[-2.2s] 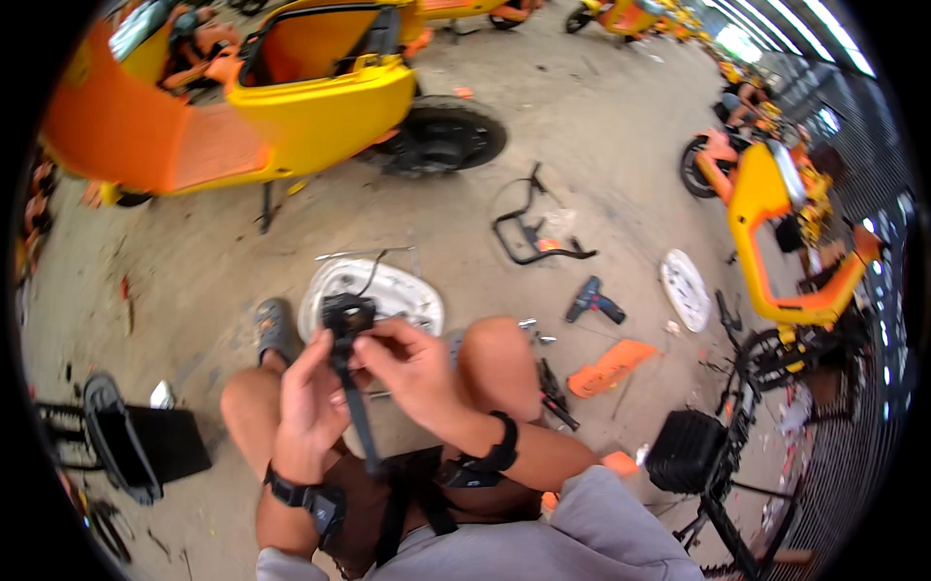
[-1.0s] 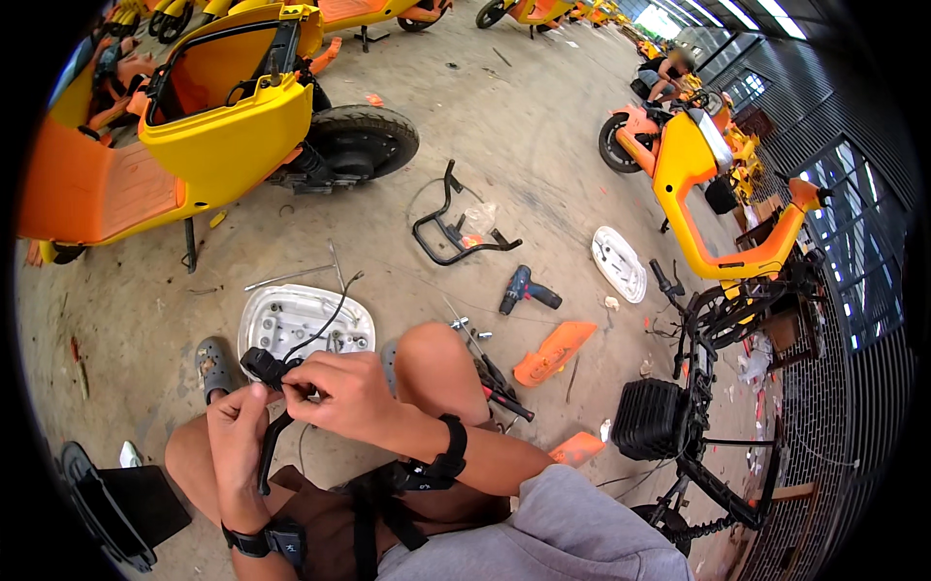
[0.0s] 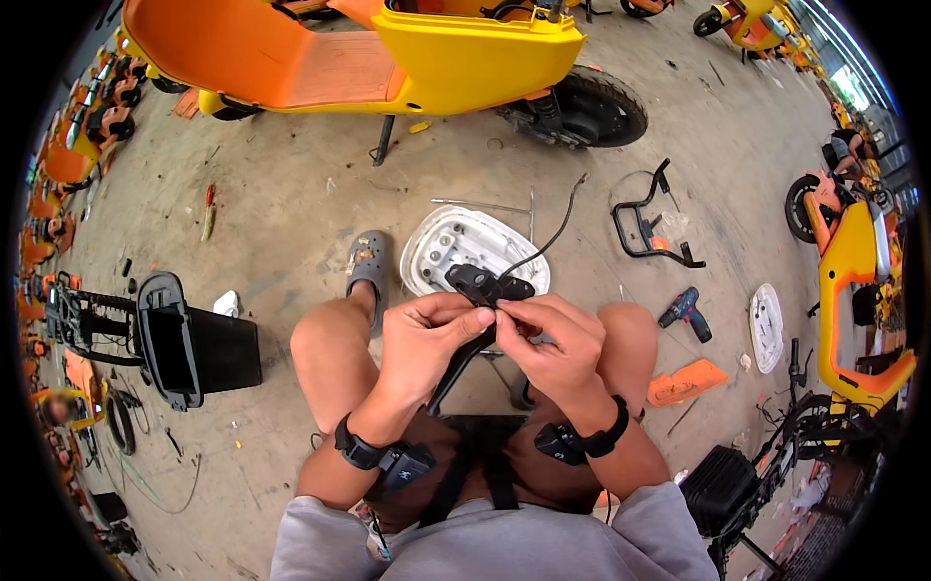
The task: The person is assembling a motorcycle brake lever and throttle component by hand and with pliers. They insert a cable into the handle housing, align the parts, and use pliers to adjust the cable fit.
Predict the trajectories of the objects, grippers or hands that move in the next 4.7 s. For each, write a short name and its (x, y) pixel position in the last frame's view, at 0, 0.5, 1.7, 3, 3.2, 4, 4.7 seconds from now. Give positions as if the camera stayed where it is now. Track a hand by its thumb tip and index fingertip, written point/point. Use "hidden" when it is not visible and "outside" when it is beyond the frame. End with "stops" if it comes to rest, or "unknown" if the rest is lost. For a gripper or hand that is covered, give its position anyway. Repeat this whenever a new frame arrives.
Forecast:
black brake lever assembly with cable: (486, 295) (472, 289) (457, 291) (431, 302) (434, 304) (481, 276) (506, 286)
left hand: (488, 316)/(478, 309) (444, 297)/(444, 307) (435, 293)/(434, 304) (408, 294)/(401, 297) (409, 298)/(406, 302) (462, 274)/(451, 291) (494, 285)/(475, 297)
right hand: (506, 314)/(510, 304) (484, 306)/(492, 295) (483, 327)/(477, 292) (537, 281)/(536, 277) (536, 281)/(538, 278) (633, 381)/(620, 373) (529, 297)/(535, 280)

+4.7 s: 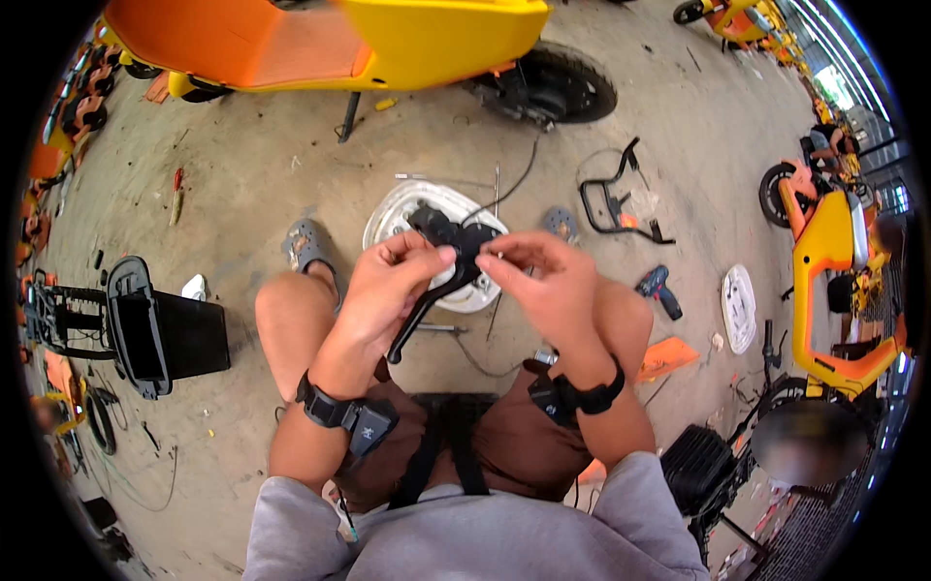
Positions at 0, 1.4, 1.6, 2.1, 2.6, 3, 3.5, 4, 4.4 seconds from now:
right hand: (485, 257)/(491, 241) (470, 267)/(474, 251) (467, 269)/(473, 252) (460, 269)/(468, 253) (465, 267)/(463, 250) (468, 270)/(466, 258) (469, 279)/(472, 263) (474, 275)/(477, 261) (480, 274)/(482, 257)

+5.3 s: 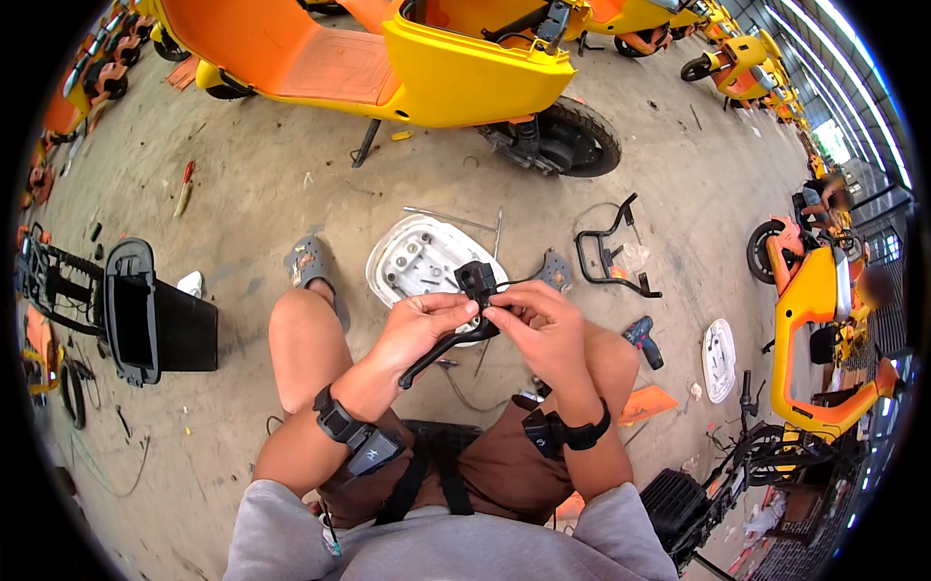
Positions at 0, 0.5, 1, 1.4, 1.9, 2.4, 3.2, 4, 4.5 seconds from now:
black brake lever assembly with cable: (479, 292) (479, 285) (474, 286) (456, 282) (459, 281) (469, 284) stops
left hand: (474, 304)/(475, 307) (469, 296)/(473, 298) (465, 294)/(468, 297) (450, 296)/(449, 294) (443, 292)/(442, 291) (458, 298)/(452, 291) stops

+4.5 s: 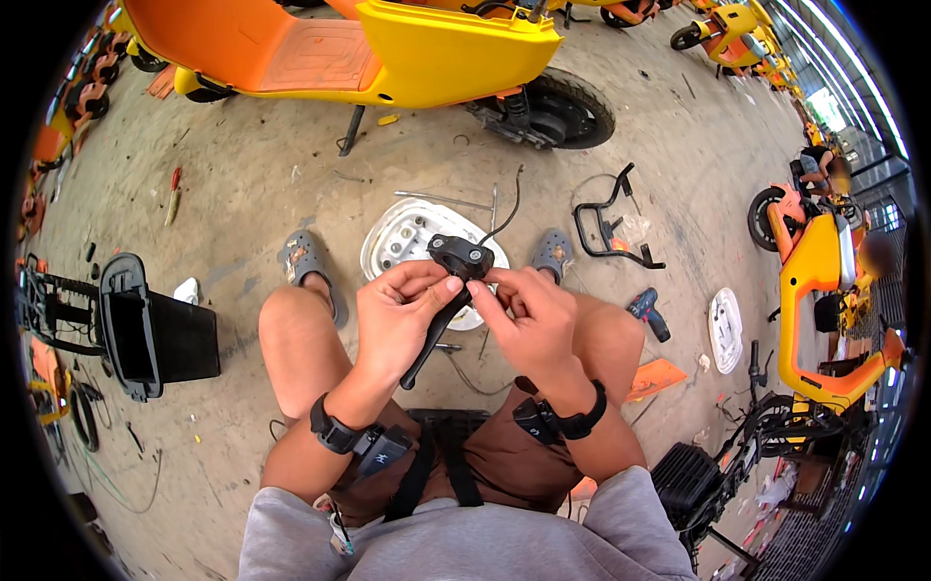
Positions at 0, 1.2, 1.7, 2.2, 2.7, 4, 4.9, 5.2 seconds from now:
black brake lever assembly with cable: (463, 266) (460, 267) (451, 265) (450, 264) (450, 264) (448, 278) (442, 270) (441, 267)
left hand: (455, 282)/(447, 273) (451, 282)/(449, 273) (429, 274)/(437, 278) (430, 271)/(437, 281) (425, 272)/(434, 277) (428, 280)/(445, 282) (420, 268)/(465, 260) (409, 263)/(444, 265)
right hand: (477, 289)/(490, 281) (476, 290)/(484, 274) (471, 288)/(480, 274) (470, 289)/(477, 274) (470, 292)/(478, 279) (474, 296)/(483, 283) (465, 299)/(472, 281) (465, 290)/(470, 277)

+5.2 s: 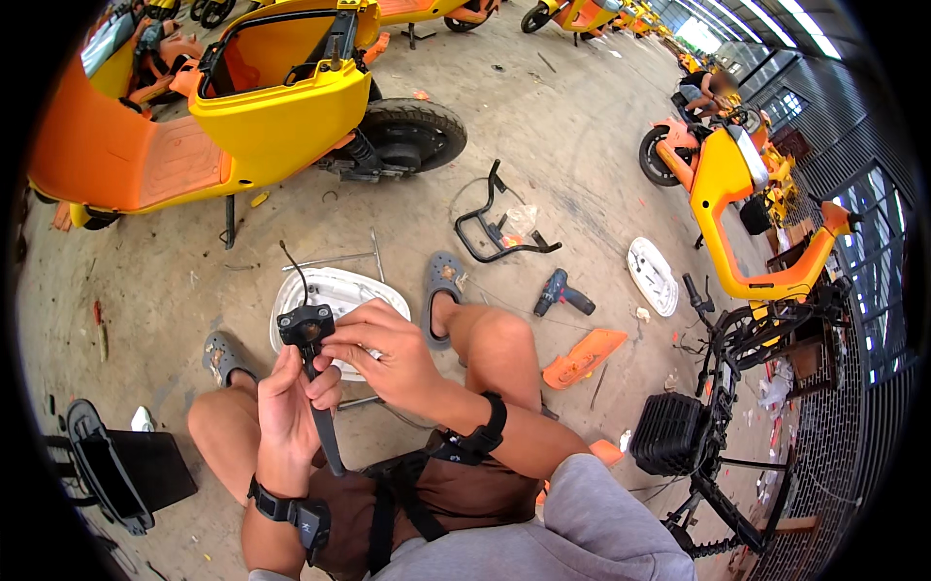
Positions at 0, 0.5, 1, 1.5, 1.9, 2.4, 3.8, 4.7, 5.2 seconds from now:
black brake lever assembly with cable: (308, 338) (303, 334) (315, 337) (315, 339) (311, 343) (309, 339) (294, 353) (315, 341) (317, 343)
left hand: (283, 343)/(314, 334) (284, 342)/(301, 334) (292, 346)/(299, 308) (291, 353)/(293, 310) (287, 354)/(287, 313) (283, 351)/(288, 314) (272, 351)/(290, 332) (289, 351)/(295, 318) (289, 353)/(296, 311)

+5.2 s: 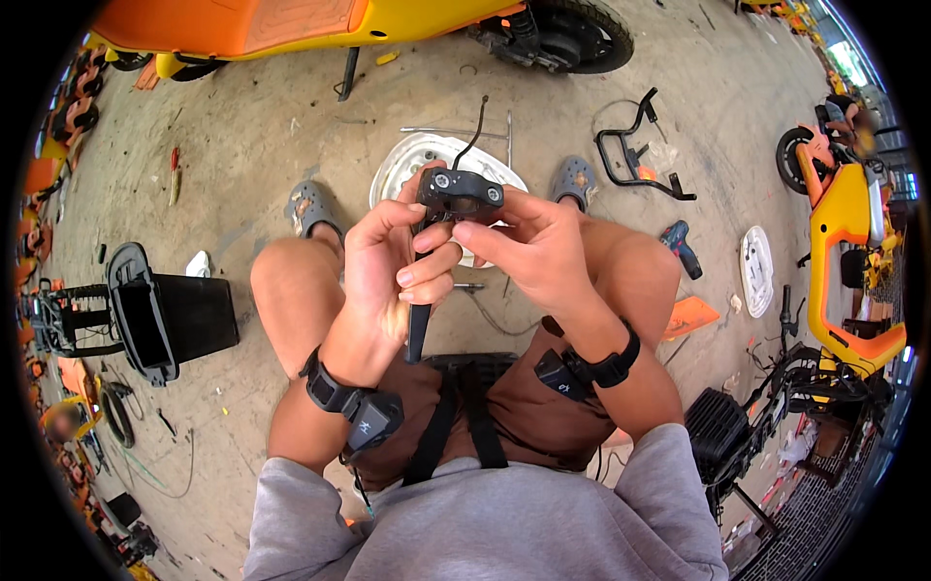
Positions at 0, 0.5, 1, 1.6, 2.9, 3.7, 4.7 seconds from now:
black brake lever assembly with cable: (454, 205) (459, 206) (460, 219) (455, 204) (435, 198) (436, 199) (448, 206)
small metal nut: hidden hidden hidden hidden (507, 203) (503, 200) (476, 222)
left hand: (413, 209)/(435, 161) (418, 211)/(439, 164) (412, 211)/(471, 169) (437, 206)/(502, 186) (410, 201)/(484, 175) (414, 199)/(484, 174) (423, 203)/(486, 178)
right hand: (461, 226)/(459, 219) (464, 231)/(466, 216) (476, 236)/(481, 220) (476, 230)/(486, 204) (512, 212)/(482, 197) (520, 201)/(474, 203) (480, 231)/(480, 208)

